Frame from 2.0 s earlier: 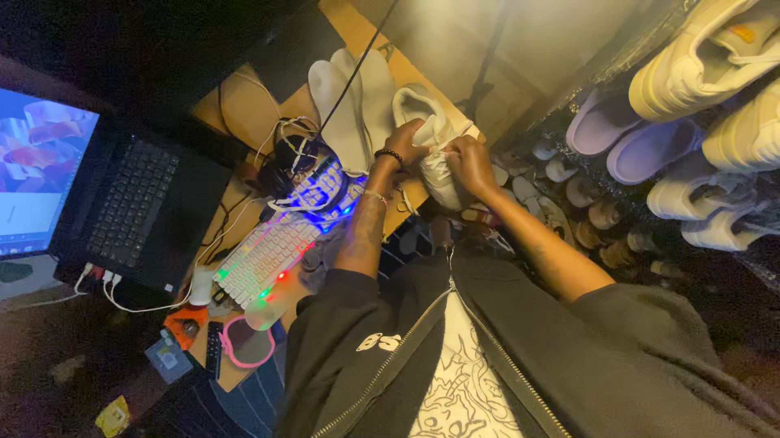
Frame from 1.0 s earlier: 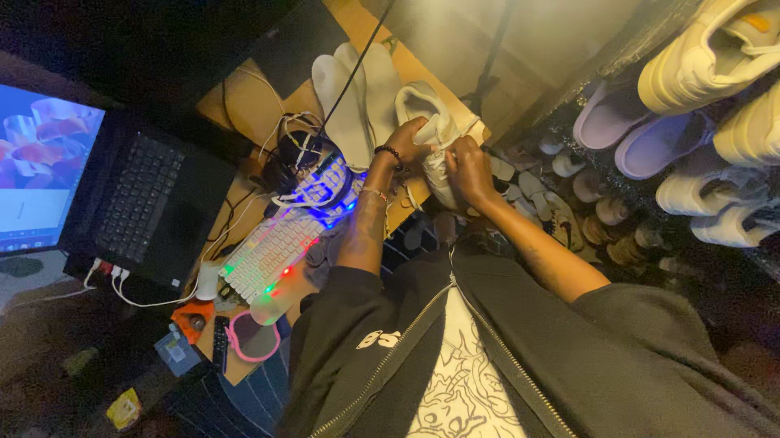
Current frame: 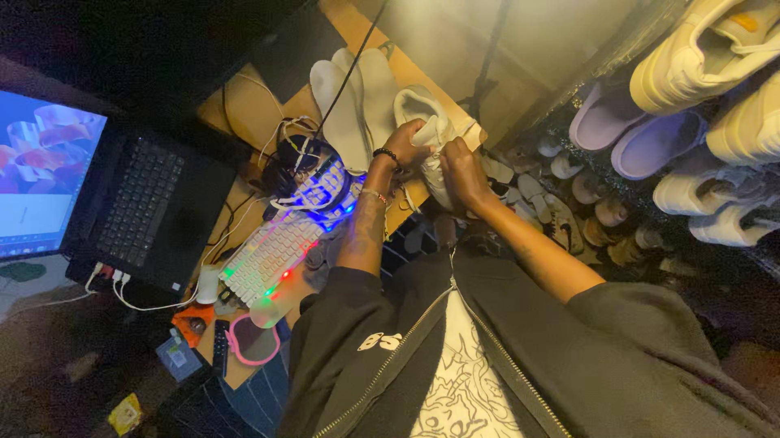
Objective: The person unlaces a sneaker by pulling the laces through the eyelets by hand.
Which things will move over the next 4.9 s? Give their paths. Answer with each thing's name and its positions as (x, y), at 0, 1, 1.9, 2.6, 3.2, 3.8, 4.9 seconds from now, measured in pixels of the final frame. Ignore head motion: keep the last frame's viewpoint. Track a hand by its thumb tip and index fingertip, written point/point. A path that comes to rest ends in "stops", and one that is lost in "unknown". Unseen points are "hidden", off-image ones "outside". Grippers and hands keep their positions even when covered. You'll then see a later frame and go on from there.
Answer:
right hand: (441, 157)/(447, 153) (445, 159)/(447, 154) (467, 154)/(466, 147) (455, 161)/(456, 148) (450, 162)/(454, 148) (445, 168)/(457, 147) (446, 162)/(460, 144)

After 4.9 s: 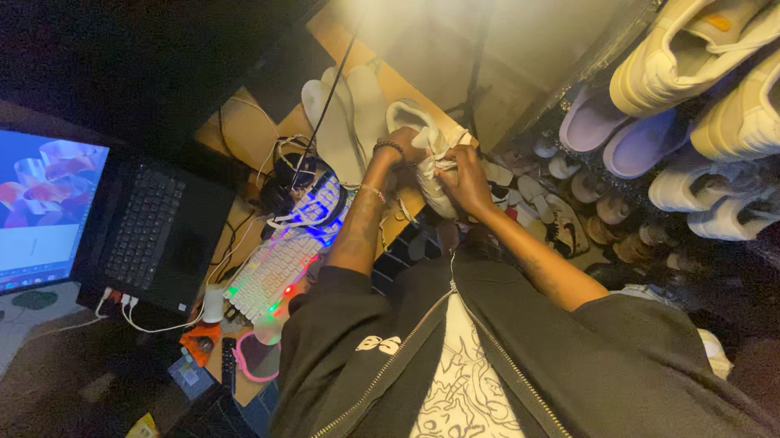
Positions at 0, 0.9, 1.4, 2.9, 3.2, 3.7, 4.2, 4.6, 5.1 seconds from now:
white sneaker: (430, 156) (430, 161) (446, 187) (413, 178) stops
white shoelace: (439, 163) (434, 168) hidden (391, 192) (386, 194) (414, 197) stops
left hand: (426, 156)/(421, 148) (428, 152)/(424, 150) (427, 146)/(425, 138) (302, 218)/(329, 225) (286, 210)/(299, 208) (422, 182)/(404, 148) (414, 168)/(406, 148) (408, 173)/(405, 156) (415, 187)/(404, 157)
right hand: (436, 172)/(448, 154) (438, 167)/(437, 158) (385, 160)/(381, 146) (443, 173)/(450, 171) (437, 171)/(446, 166) (424, 159)/(414, 148) (428, 176)/(429, 157) (424, 176)/(427, 163) (428, 168)/(432, 165)

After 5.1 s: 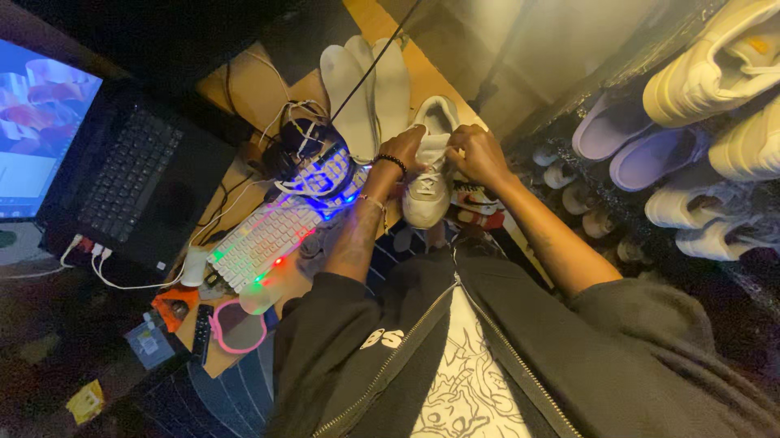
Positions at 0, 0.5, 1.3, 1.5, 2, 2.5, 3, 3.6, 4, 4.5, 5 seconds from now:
white shoelace: (427, 179) (428, 171) (432, 165) (430, 163) (430, 164) (438, 163) (454, 184) (443, 190) (439, 178) (436, 184) (424, 173)
left hand: (426, 169)/(420, 137) (424, 164)/(414, 130) (415, 164)/(407, 160) (396, 147)/(386, 147) (390, 119)/(390, 116) (328, 159)/(342, 160) (471, 218)/(475, 223) (459, 206)/(457, 213) (460, 211)/(458, 216) (416, 169)/(410, 163) (414, 160)/(408, 157)
right hand: (447, 150)/(450, 148) (448, 168)/(444, 162) (462, 165)/(461, 163) (469, 162)/(467, 168) (469, 174)/(474, 173) (560, 149)/(562, 138) (462, 162)/(449, 156) (461, 204)/(452, 207) (454, 184)/(446, 176) (479, 150)/(479, 135) (431, 158)/(433, 151)

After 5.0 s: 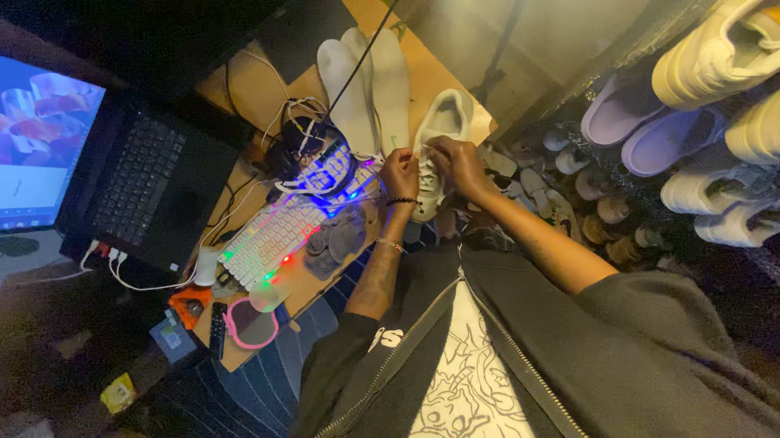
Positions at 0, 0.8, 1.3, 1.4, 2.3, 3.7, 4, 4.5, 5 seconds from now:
white shoelace: (425, 168) (423, 169) (425, 170) (425, 168) (419, 165) (433, 158) (444, 156) (486, 146) (495, 149)
left hand: (415, 155)/(409, 152) (416, 160)/(414, 156) (419, 163)/(415, 159) (413, 161)/(410, 157) (346, 202)/(339, 188) (376, 151)/(385, 155) (340, 152)/(353, 158) (384, 155)/(362, 140) (461, 155)/(468, 159)
right hand: (431, 153)/(433, 145) (427, 160)/(432, 157) (428, 164)/(428, 153) (434, 159)/(430, 152) (468, 157)/(458, 150) (459, 156)/(475, 158) (501, 144)/(505, 137) (639, 99)/(643, 90) (563, 152)/(554, 143)

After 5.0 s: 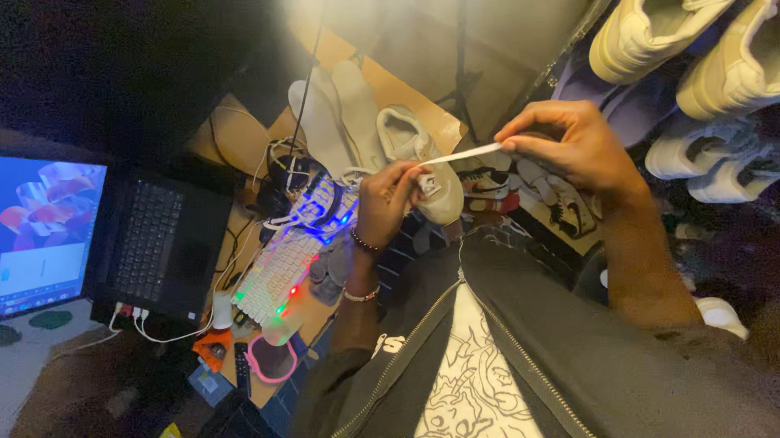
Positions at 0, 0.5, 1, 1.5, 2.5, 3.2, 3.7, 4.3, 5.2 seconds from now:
white shoelace: (445, 159) (434, 177) (427, 182) (423, 192) (432, 174) (433, 177) (431, 175) (432, 178) (444, 154)
left hand: (417, 170)/(426, 172) (433, 173)/(436, 164) (424, 179)/(430, 178) (414, 185)/(423, 187) (425, 169)/(423, 164) (427, 172)/(427, 165) (425, 169)/(425, 165) (412, 165)/(416, 161) (417, 178)/(417, 162)
right hand: (504, 151)/(496, 144) (436, 181)/(439, 170) (432, 176)/(425, 156) (444, 162)/(428, 147) (439, 163)/(443, 155) (442, 172)/(442, 162) (449, 179)/(440, 164) (473, 133)/(474, 135) (615, 36)/(603, 23)

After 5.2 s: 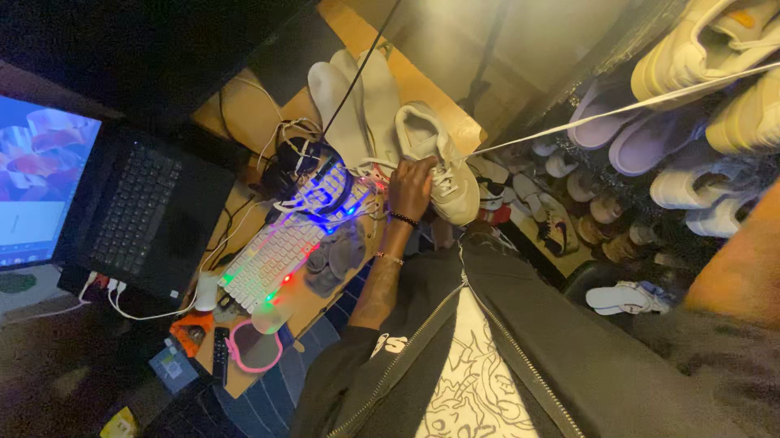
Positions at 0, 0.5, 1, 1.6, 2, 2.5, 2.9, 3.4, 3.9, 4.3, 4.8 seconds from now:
white shoelace: (475, 153) (444, 173) (442, 169) (445, 165) (446, 162) (446, 169) (440, 169) (427, 173) (443, 159) (426, 174) (423, 168)
left hand: (430, 175)/(433, 159) (433, 177)/(420, 168) (418, 171)/(414, 172) (397, 169)/(394, 168) (341, 168)/(340, 168) (419, 170)/(421, 145) (422, 164)/(421, 141) (426, 174)/(425, 170) (359, 168)/(359, 163) (378, 169)/(377, 164) (419, 167)/(417, 167)
right hand: (674, 54)/(664, 39) (457, 163)/(457, 153) (466, 154)/(469, 151) (482, 153)/(486, 145) (532, 121)/(531, 113) (488, 146)/(489, 139) (450, 163)/(452, 156) (429, 176)/(436, 173) (528, 138)/(529, 128) (463, 181)/(457, 171) (433, 169)/(431, 153)

